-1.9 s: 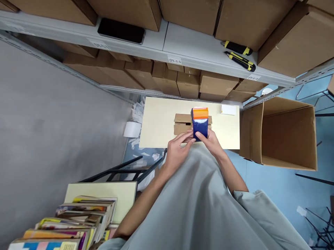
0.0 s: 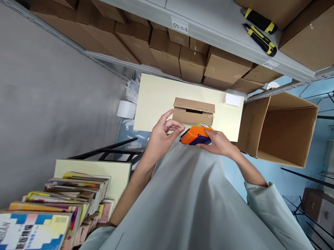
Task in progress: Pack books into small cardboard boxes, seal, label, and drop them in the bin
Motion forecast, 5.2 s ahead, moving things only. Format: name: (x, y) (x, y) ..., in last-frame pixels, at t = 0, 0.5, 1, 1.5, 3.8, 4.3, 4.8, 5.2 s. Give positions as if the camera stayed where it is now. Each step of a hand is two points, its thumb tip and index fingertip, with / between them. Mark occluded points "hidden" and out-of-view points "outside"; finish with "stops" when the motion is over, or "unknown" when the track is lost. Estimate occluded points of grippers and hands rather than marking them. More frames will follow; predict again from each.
orange and blue tape dispenser: (197, 135) (205, 132) (196, 110) (193, 106) (240, 120) (231, 119) (220, 118) (224, 119)
left hand: (184, 127)/(175, 109) (167, 118)/(156, 108) (167, 107)/(155, 101) (166, 104)/(158, 102) (182, 104)/(182, 109) (184, 103)/(183, 109) (182, 104)/(181, 105) (181, 104)/(178, 99)
right hand: (196, 145)/(203, 141) (204, 139)/(211, 136) (192, 115)/(203, 116) (188, 108)/(199, 111) (237, 122)/(242, 125) (227, 122)/(234, 125) (219, 120)/(222, 121) (222, 120)/(225, 124)

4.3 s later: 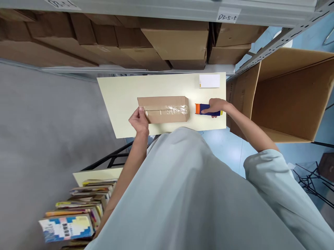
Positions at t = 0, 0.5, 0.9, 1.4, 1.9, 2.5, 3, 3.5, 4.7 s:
orange and blue tape dispenser: (208, 109) (196, 109) (201, 110) (136, 9) outside outside stops
small cardboard box with white label: (163, 109) (164, 109) (166, 109) (166, 109) (166, 109) (166, 109) (165, 110) (164, 110) (149, 106)
left hand: (141, 105)/(146, 111) (142, 106)/(143, 106) (139, 107)/(136, 100) (105, 59)/(93, 15) (90, 20)/outside (137, 116)/(131, 107) (155, 110)/(150, 106) unknown
right hand: (201, 115)/(211, 116) (193, 114)/(198, 112) (195, 114)/(201, 116) (117, 32)/(130, 11) outside (181, 108)/(188, 98) (179, 107)/(186, 100) (181, 109)/(187, 103) (166, 123)/(169, 113)

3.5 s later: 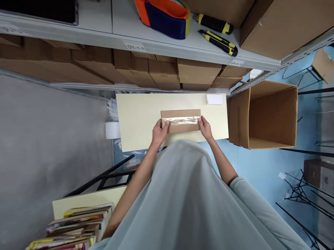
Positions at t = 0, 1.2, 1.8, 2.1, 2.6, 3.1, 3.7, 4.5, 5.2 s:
orange and blue tape dispenser: (163, 17) (163, 17) (163, 17) (163, 17) (159, 16) (166, 37) (194, 112) (195, 131) (187, 145)
small cardboard box with white label: (181, 121) (167, 118) (159, 117) stops
right hand: (199, 119)/(200, 115) (180, 133)/(183, 124) (175, 132)/(178, 123) (178, 101)/(181, 88) (155, 27)/(161, 14) (171, 53)/(170, 47) (189, 120)/(179, 115) (193, 141)/(193, 138) (192, 153)/(194, 150)

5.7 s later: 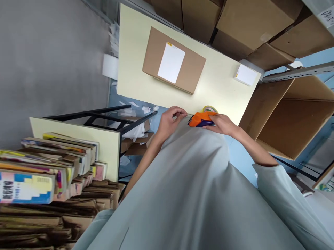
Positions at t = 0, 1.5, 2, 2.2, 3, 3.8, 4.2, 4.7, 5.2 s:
orange and blue tape dispenser: (204, 119) (213, 102) (212, 113) (230, 119) (199, 102) (203, 116) (238, 111) (216, 95) (195, 106)
small cardboard box with white label: (174, 61) (177, 60) (200, 69) (202, 72) (186, 81) (192, 84) (193, 86) (192, 91) (180, 80)
left hand: (183, 112)/(183, 114) (189, 75)/(187, 77) (197, 86)/(187, 78) (200, 89)/(190, 81) (170, 84)/(166, 76) (177, 75)/(170, 73) (179, 76)/(172, 74) (183, 78)/(180, 72) (201, 94)/(200, 93)
right hand: (203, 127)/(209, 124) (207, 107)/(213, 106) (208, 118)/(212, 115) (225, 123)/(230, 121) (204, 106)/(200, 104) (203, 121)/(203, 118) (232, 116)/(236, 113) (216, 101)/(217, 96) (193, 113)/(193, 110)

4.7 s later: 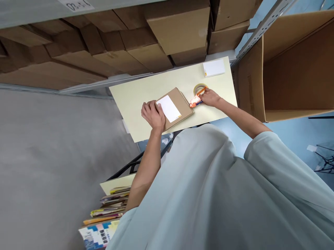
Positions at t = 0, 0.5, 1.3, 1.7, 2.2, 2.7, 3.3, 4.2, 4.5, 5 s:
orange and blue tape dispenser: (199, 97) (187, 117) (222, 108) (212, 91) (191, 102) (196, 78) outside hidden hidden hidden
small cardboard box with white label: (173, 109) (155, 109) (166, 115) (169, 115) (164, 117) (165, 115) (153, 126) (164, 111) stops
left hand: (161, 104)/(157, 100) (181, 106)/(180, 106) (191, 109)/(189, 110) (193, 120)/(193, 120) (189, 121)/(190, 122) (189, 126)/(190, 125) (143, 23)/outside (172, 115)/(167, 106) (176, 116)/(171, 109) (176, 115)/(171, 110)
right hand: (201, 102)/(201, 97) (188, 123)/(188, 121) (221, 113)/(223, 109) (213, 99)/(216, 93) (192, 108)/(193, 106) (192, 87)/(197, 80) outside (197, 101)/(195, 98) (195, 114)/(191, 110) (189, 119)/(186, 115)

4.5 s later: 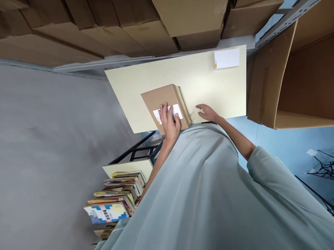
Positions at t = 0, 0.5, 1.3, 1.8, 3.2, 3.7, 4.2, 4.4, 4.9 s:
small cardboard box with white label: (165, 110) (165, 111) (164, 112) (165, 112) (165, 112) (163, 112) (165, 109) (171, 102) (183, 99)
left hand: (177, 115)/(173, 106) (178, 114)/(173, 106) (178, 114)/(173, 106) (178, 115)/(173, 106) (177, 114)/(174, 106) (176, 114)/(174, 106) (171, 110)/(171, 102) (153, 97)/(146, 88) (170, 107)/(167, 102)
right hand: (199, 112)/(194, 107) (191, 116)/(189, 112) (200, 120)/(196, 119) (192, 112)/(193, 111) (179, 113)/(184, 105) (177, 113)/(180, 108) unknown

